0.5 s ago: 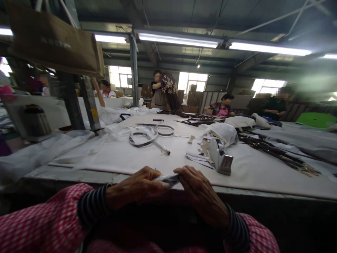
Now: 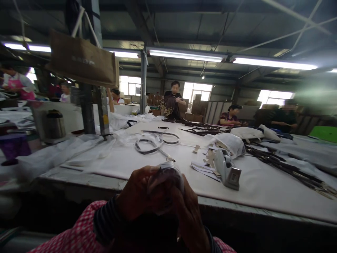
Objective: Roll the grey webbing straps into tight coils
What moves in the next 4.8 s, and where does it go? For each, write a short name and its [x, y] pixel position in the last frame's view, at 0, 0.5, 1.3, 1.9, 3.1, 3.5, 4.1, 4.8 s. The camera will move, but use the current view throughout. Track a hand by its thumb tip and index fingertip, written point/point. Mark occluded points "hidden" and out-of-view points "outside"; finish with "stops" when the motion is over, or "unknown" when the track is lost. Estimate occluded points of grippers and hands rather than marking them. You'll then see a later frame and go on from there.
grey plastic-sleeved strap with metal clasps: [165, 184] [153, 187] [155, 173] [158, 174] [157, 173] [162, 173] [171, 172] [177, 175]
white paper strip: hidden hidden hidden hidden hidden [199, 167] [198, 172] [183, 172]
left hand: [159, 165]/[165, 189] [150, 165]/[151, 197] [156, 173]/[155, 172] [155, 178]/[155, 178] [157, 178]/[154, 178] unknown
right hand: [174, 206]/[171, 189] [160, 201]/[156, 186] [160, 173]/[158, 172] [163, 179]/[160, 171] [208, 173]/[205, 173] [209, 172]/[205, 173] [204, 173]/[206, 178] [180, 173]/[180, 181]

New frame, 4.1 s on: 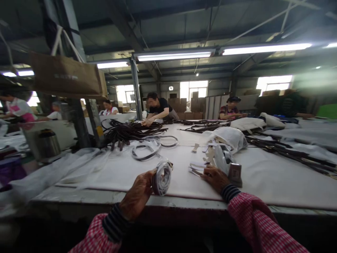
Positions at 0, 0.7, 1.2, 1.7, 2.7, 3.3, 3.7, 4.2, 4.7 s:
grey plastic-sleeved strap with metal clasps: [162, 179] [168, 181] [167, 179] [175, 182] [168, 186] [168, 183] [171, 184] [172, 188] [174, 188]
white paper strip: [196, 173] [176, 177] [184, 189] hidden hidden hidden hidden hidden hidden
left hand: [159, 170]/[163, 173] [166, 172]/[169, 180] [169, 167]/[167, 175] [175, 188]/[176, 190] [173, 177]/[172, 173] [174, 191]/[177, 187] [175, 189]/[177, 184] [173, 190]/[175, 188] [172, 192]/[173, 188]
right hand: [203, 174]/[206, 178] [170, 179]/[173, 186] [182, 187]/[180, 171] [176, 195]/[173, 197] [173, 184]/[173, 185] [174, 183]/[171, 184] [173, 185]/[170, 184] [176, 197]/[171, 189] [183, 196]/[172, 188]

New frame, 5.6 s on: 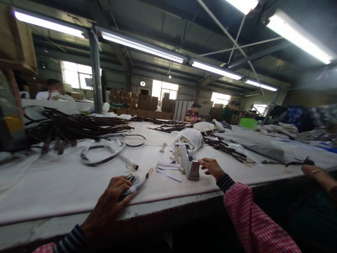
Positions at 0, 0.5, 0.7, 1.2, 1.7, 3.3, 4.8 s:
grey plastic-sleeved strap with metal clasps: [133, 186] [133, 186] [131, 186] [122, 175] [124, 182] [124, 195] hidden
white paper strip: [133, 190] [134, 190] [133, 190] [124, 174] [128, 179] [131, 183] hidden
left hand: [135, 192]/[132, 193] [136, 193]/[132, 196] [135, 192]/[132, 194] [122, 176]/[125, 180] [127, 185]/[127, 188] [122, 182]/[120, 199] [7, 217]/[7, 204]
right hand: [198, 159]/[199, 164] [195, 157]/[197, 160] [199, 159]/[200, 162] [198, 169]/[201, 174] [151, 176]/[156, 187] [128, 192]/[130, 200] [126, 185]/[124, 181]

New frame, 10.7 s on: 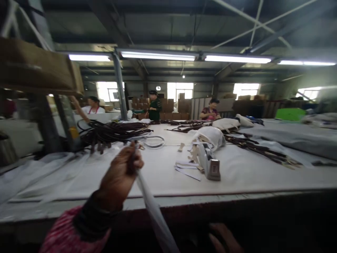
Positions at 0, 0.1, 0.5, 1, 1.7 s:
grey plastic-sleeved strap with metal clasps: [147, 197] [164, 182] [168, 172] [163, 179] [164, 175]
left hand: [133, 148]/[134, 146] [151, 147]/[152, 147] [150, 160]/[153, 173] [162, 177]/[158, 187] [158, 177]/[152, 185]

